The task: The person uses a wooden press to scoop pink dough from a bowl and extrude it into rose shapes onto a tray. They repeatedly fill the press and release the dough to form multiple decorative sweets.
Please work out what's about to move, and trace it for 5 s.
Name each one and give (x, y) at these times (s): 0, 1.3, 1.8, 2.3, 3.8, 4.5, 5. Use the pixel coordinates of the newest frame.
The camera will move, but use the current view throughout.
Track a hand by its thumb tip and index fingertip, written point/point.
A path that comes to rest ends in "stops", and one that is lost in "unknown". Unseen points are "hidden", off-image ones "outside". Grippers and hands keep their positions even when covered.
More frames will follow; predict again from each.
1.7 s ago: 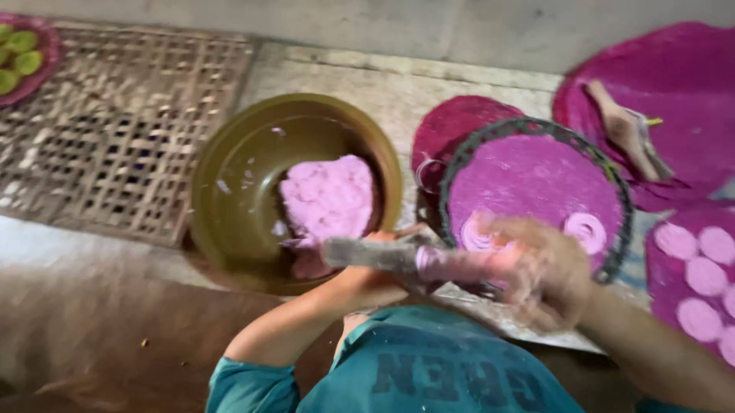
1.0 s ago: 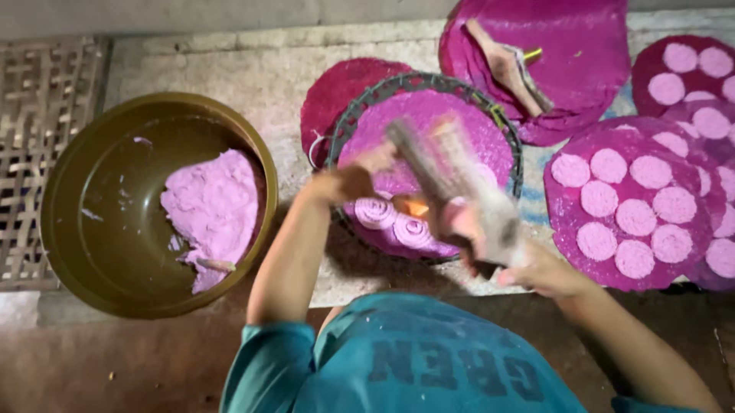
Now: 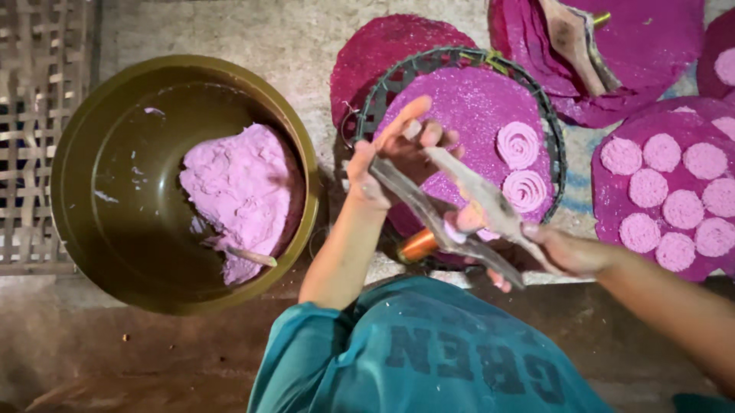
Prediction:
wooden dough press with copper nozzle: (465, 216) (432, 165) (456, 163) (424, 192) (486, 190) (502, 211) (508, 200)
left hand: (363, 137)/(421, 106) (322, 97)/(345, 106) (346, 102)/(374, 104) (310, 130)/(337, 133) (388, 99)/(412, 109) (406, 108)/(433, 122) (450, 151)/(475, 150)
right hand: (524, 218)/(488, 249) (477, 186)/(472, 198) (506, 181)/(509, 208) (476, 208)/(483, 244) (536, 203)/(531, 240) (559, 233)/(538, 262) (568, 226)/(539, 252)

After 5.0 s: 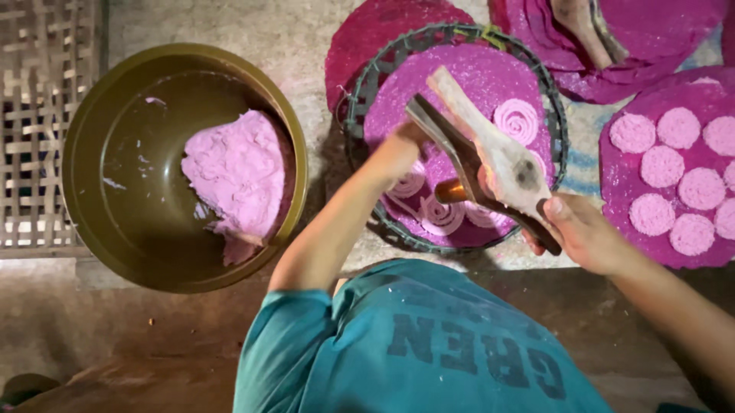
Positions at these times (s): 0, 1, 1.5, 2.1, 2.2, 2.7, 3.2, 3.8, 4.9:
wooden dough press with copper nozzle: (494, 176) (563, 190) (574, 196) (581, 196) (582, 196) (574, 197) (575, 194) (570, 194) (577, 183)
left hand: (430, 127)/(457, 124) (429, 181)/(433, 178) (412, 205)/(413, 199) (424, 180)/(428, 182) (425, 177)/(429, 180) (414, 202)/(419, 197) (425, 200)/(421, 198) (431, 164)/(428, 165) (245, 171)/(232, 158)
right hand: (555, 199)/(530, 229) (620, 235)/(548, 225) (626, 243)/(547, 236) (629, 247)/(551, 237) (629, 248)/(551, 237) (619, 247)/(554, 214) (622, 242)/(552, 223) (617, 243)/(545, 226) (625, 237)/(555, 219)

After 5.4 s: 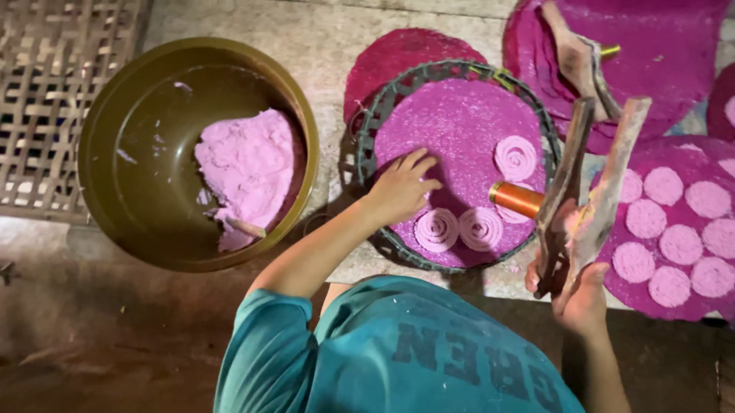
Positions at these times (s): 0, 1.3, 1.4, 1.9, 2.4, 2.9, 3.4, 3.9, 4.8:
wooden dough press with copper nozzle: (572, 215) (470, 149) (476, 149) (504, 144) (497, 160) (466, 146) (509, 121) (471, 106) (502, 187)
left hand: (423, 200)/(438, 185) (399, 79)/(420, 98) (400, 81)/(421, 97) (420, 74)/(442, 91) (417, 86)/(437, 103) (386, 72)/(407, 90) (433, 49)/(452, 66) (390, 32)/(407, 52) (428, 104)/(445, 124)
right hand: (612, 268)/(542, 247) (507, 167)/(508, 186) (509, 163)/(514, 182) (542, 159)/(540, 178) (542, 173)/(537, 195) (507, 164)/(506, 186) (548, 140)/(547, 147) (508, 122)/(515, 145) (546, 205)/(541, 236)

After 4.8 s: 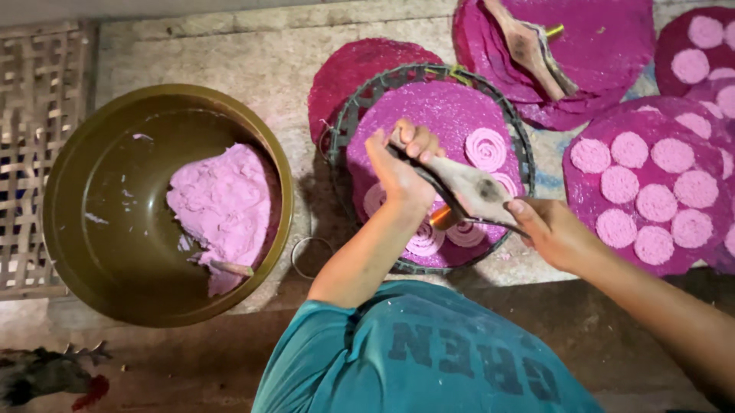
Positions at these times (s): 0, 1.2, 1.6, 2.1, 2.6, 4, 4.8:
wooden dough press with copper nozzle: (469, 193) (500, 181) (526, 185) (560, 208) (572, 215) (575, 219) (583, 200)
left hand: (383, 127)/(402, 143) (438, 214)/(452, 184) (431, 208)/(435, 185) (419, 182)/(425, 165) (448, 200)/(459, 187) (421, 140)/(420, 121) (444, 215)/(445, 186)
right hand: (513, 202)/(515, 230) (546, 208)/(520, 223) (571, 217)/(550, 247) (603, 248)/(552, 256) (614, 256)/(559, 257) (608, 266)/(563, 259) (616, 244)/(562, 242)

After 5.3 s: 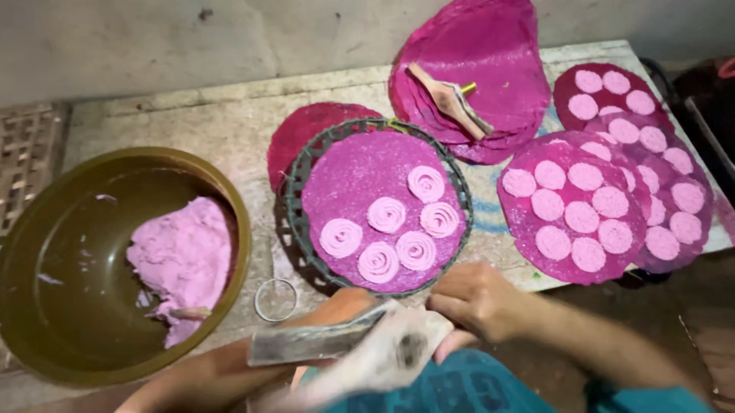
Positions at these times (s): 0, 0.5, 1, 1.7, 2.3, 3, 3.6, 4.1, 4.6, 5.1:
wooden dough press with copper nozzle: (367, 342) (102, 384) outside outside outside (2, 314) outside outside outside outside
small wooden-handled spatula: (187, 313) (187, 313) (138, 307) (181, 291) (123, 292) (26, 313) outside (38, 306) (75, 300) (93, 307)
left hand: (432, 357)/(438, 355) (81, 398)/(87, 379) outside outside outside (18, 324)/(17, 296) outside/(9, 304) outside outside outside
right hand: (436, 355)/(441, 306) outside/(189, 374) (112, 310)/(128, 287) (160, 331)/(157, 300) (60, 299)/(86, 288) outside outside outside (54, 322)/(47, 306) (80, 324)/(78, 307)

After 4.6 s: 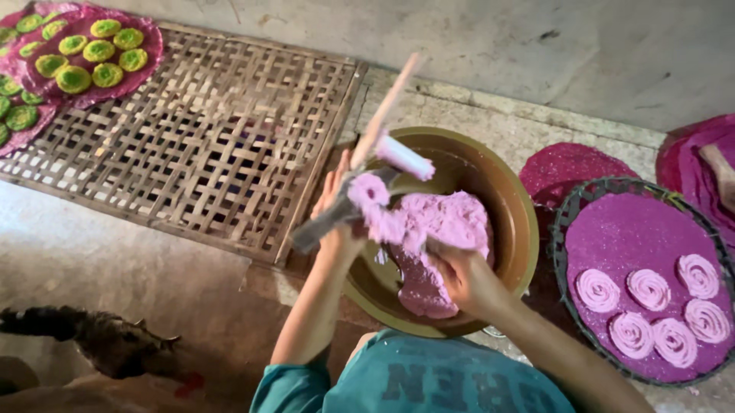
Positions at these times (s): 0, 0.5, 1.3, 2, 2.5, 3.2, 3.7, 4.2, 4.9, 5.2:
wooden dough press with copper nozzle: (367, 184) (342, 155) (671, 345) (729, 341) outside (688, 292) (672, 276) (682, 270) (666, 259) (686, 293)
round dark woven tray with purple liner: (645, 281) (645, 281) (645, 281) (617, 263) (611, 262) (693, 255) stops
small wooden-handled spatula: (423, 243) (422, 254) (447, 264) stops
left hand: (381, 182)/(373, 170) (356, 171)/(351, 163) (645, 358)/(653, 336) (589, 234)/(570, 185) (555, 265)/(518, 235) (628, 202)/(648, 216) (606, 197)/(623, 210) (611, 186)/(635, 201) (606, 179)/(625, 194) (612, 212)/(631, 224)
right hand: (434, 260)/(427, 243) (440, 269)/(433, 252) outside outside/(711, 374) outside (726, 323)/(695, 357) (707, 311)/(688, 333) (714, 304)/(702, 331) (697, 297)/(688, 325) (730, 327)/(729, 368)

